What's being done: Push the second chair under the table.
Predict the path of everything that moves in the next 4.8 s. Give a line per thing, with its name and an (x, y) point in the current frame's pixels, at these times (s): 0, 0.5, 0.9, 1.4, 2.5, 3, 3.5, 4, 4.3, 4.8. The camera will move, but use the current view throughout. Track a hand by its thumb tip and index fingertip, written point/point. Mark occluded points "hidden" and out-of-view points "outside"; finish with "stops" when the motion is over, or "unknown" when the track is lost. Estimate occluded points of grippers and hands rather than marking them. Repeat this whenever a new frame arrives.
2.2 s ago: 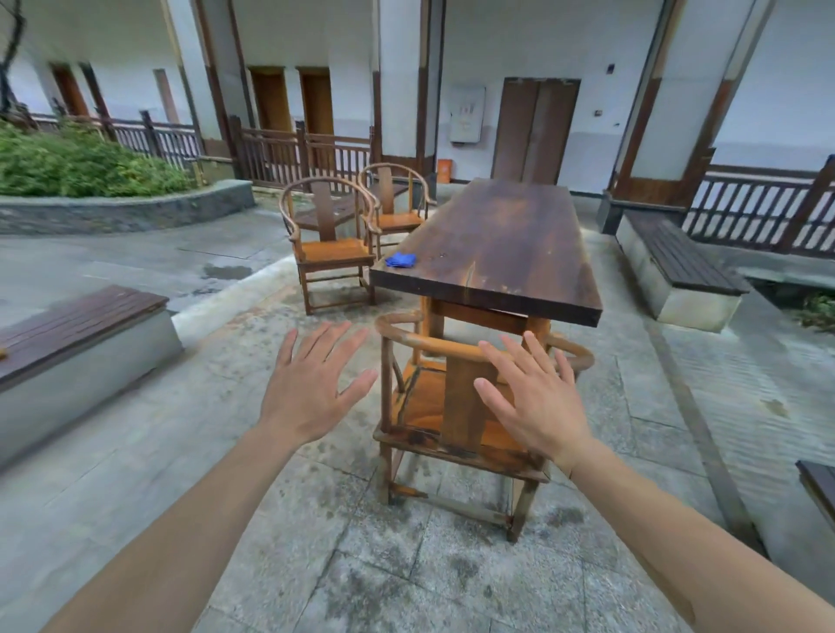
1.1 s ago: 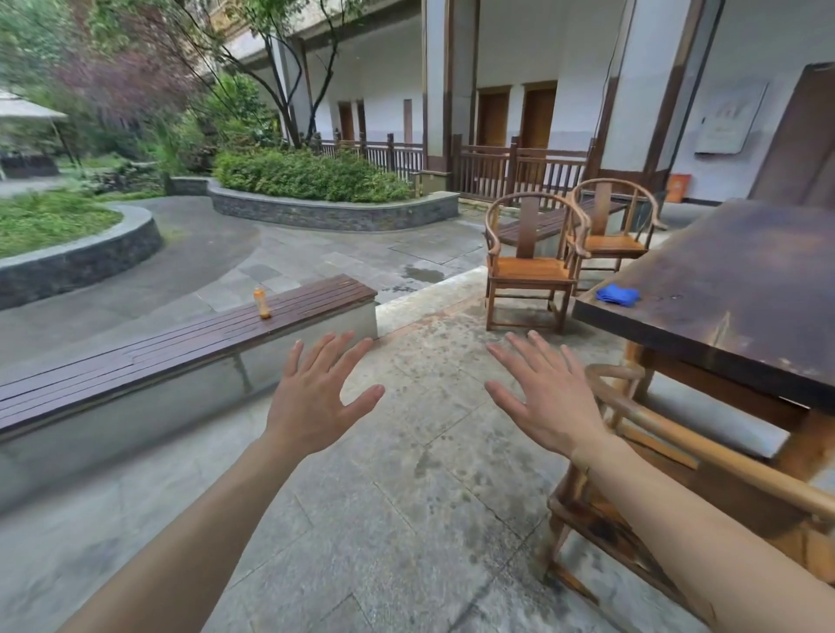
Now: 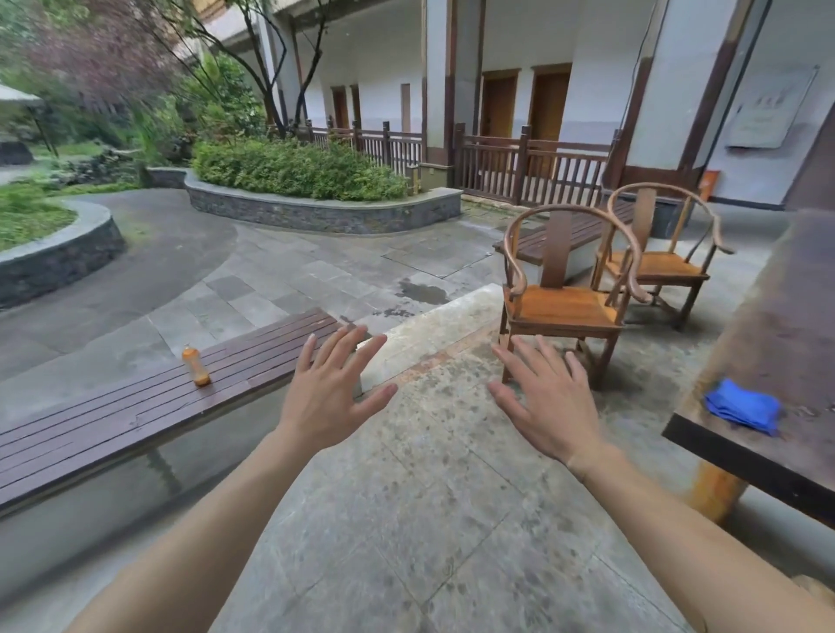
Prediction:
left hand: (392, 380)/(381, 333) (416, 264)/(409, 246) (416, 225)/(409, 213) (396, 204)/(393, 195) (436, 177)/(435, 173) (460, 169)/(462, 167) (510, 168)/(515, 167) (564, 174)/(574, 173) (575, 180)/(587, 182) (560, 192)/(567, 198)
right hand: (494, 378)/(496, 342) (471, 266)/(474, 254) (462, 220)/(465, 212) (429, 203)/(433, 198) (458, 177)/(463, 175) (478, 172)/(485, 171) (522, 170)/(531, 169) (570, 174)/(581, 175) (573, 182)/(581, 184) (543, 189)/(543, 193)

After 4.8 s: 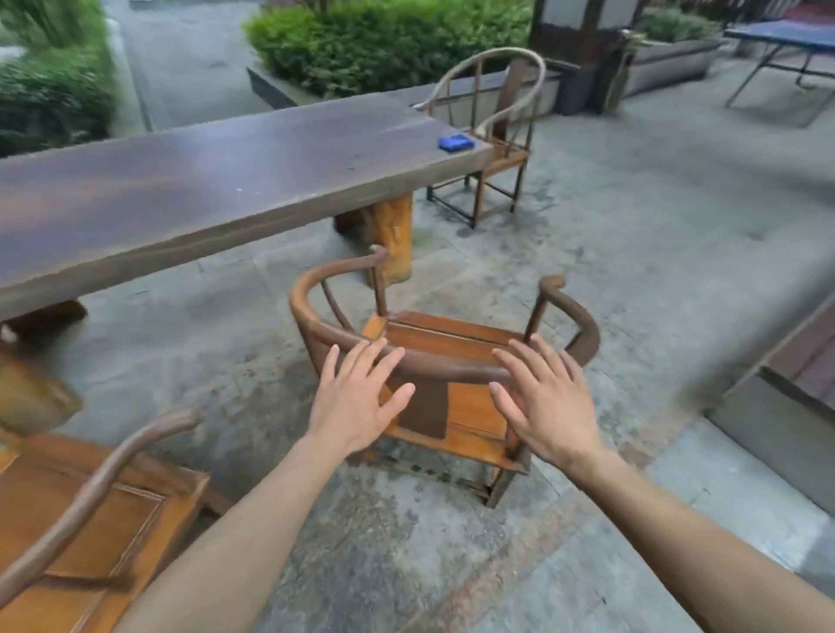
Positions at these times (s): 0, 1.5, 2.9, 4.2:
wooden round-back armchair: (444, 372) (431, 397) (435, 365) (433, 325)
left hand: (406, 385)/(396, 354) (391, 422)/(384, 410) (408, 391)/(397, 386) (421, 359)/(407, 364)
right hand: (495, 385)/(500, 356) (469, 446)/(477, 434) (483, 388)/(485, 377) (476, 336)/(471, 324)

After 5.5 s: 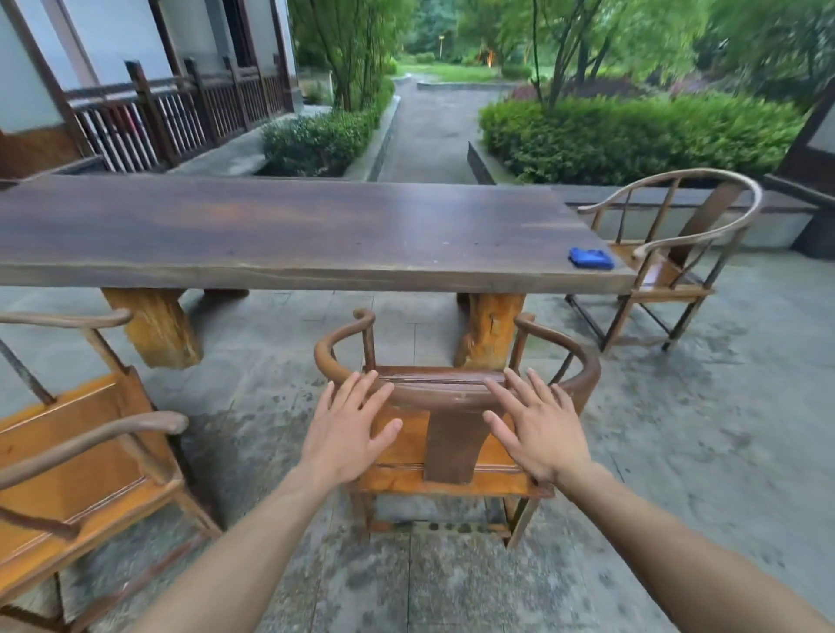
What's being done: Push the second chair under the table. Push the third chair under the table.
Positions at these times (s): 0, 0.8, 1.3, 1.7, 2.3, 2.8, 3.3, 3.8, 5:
left hand: (398, 417)/(388, 380) outside outside outside outside outside outside outside outside
right hand: (491, 412)/(490, 379) (121, 476)/(127, 428) outside outside outside outside outside outside outside

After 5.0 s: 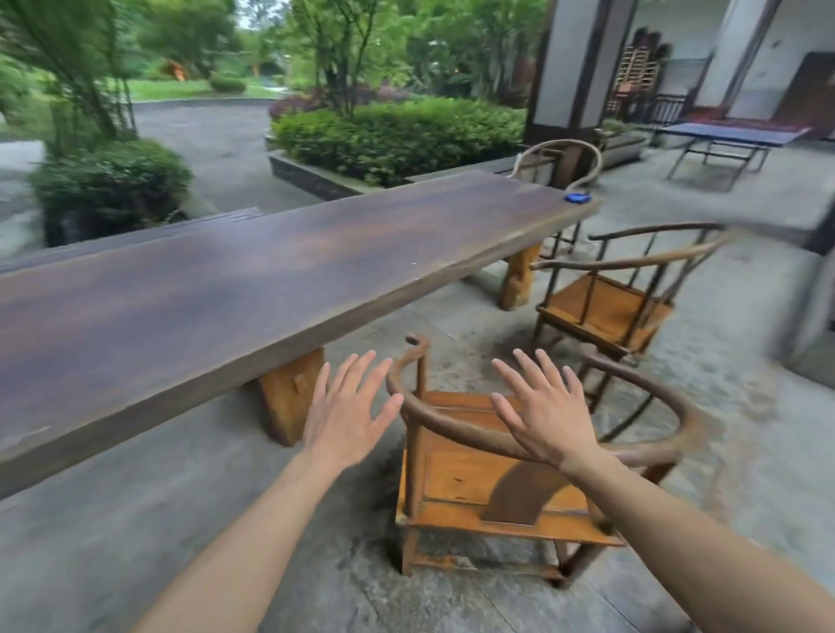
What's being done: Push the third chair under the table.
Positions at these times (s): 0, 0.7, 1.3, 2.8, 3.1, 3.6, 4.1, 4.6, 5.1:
wooden round-back armchair: (502, 463) (502, 463) (508, 482) (499, 456) (501, 446) (503, 450) stops
left hand: (401, 398)/(389, 366) (500, 495)/(491, 466) (468, 522)/(460, 498) (466, 497)/(454, 484) (469, 487)/(453, 479) stops
right hand: (502, 397)/(504, 367) (606, 522)/(602, 501) (550, 539)/(555, 523) (537, 498)/(545, 491) (539, 483)/(545, 478) (540, 486)/(544, 478) (539, 488)/(545, 479) (536, 488)/(542, 480) (535, 480)/(544, 480)

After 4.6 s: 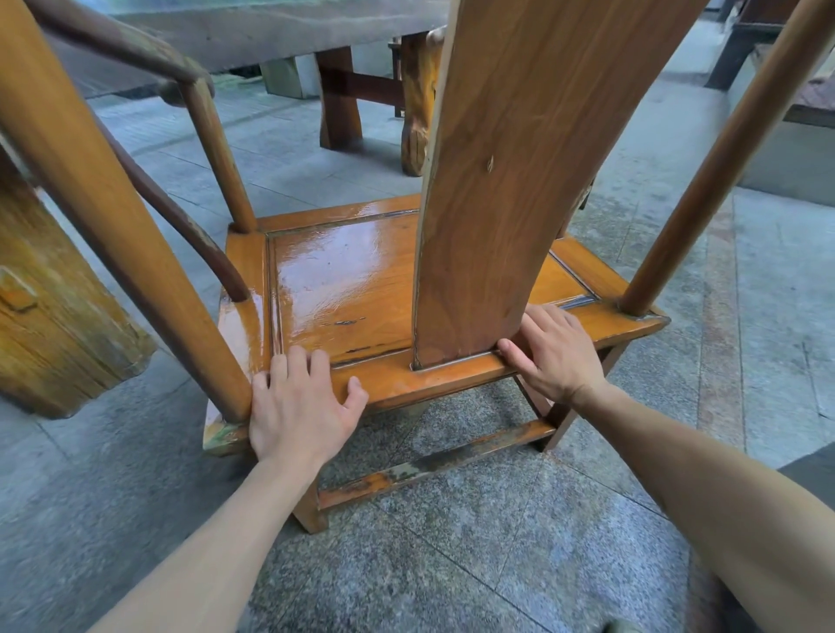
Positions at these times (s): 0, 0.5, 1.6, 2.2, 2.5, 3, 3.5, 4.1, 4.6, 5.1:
wooden round-back armchair: (417, 287) (419, 289) (403, 279) (404, 277) (407, 277) (403, 281) (412, 236) (421, 220) (417, 218) (419, 196)
left hand: (353, 377)/(318, 376) (352, 378)/(317, 378) (344, 374)/(311, 369) (360, 356)/(322, 370) (360, 355)/(322, 369) (354, 350)/(317, 363) (405, 301)/(374, 321) (418, 280)/(390, 308) (415, 277)/(390, 306) (439, 252)/(400, 273)
right hand: (504, 336)/(512, 323) (501, 312)/(518, 314) (471, 275)/(498, 274) (497, 304)/(498, 277) (500, 304)/(502, 279) (504, 298)/(505, 280) (505, 236)/(500, 234) (504, 228)/(498, 223) (502, 227)/(496, 228) (521, 212)/(510, 197)

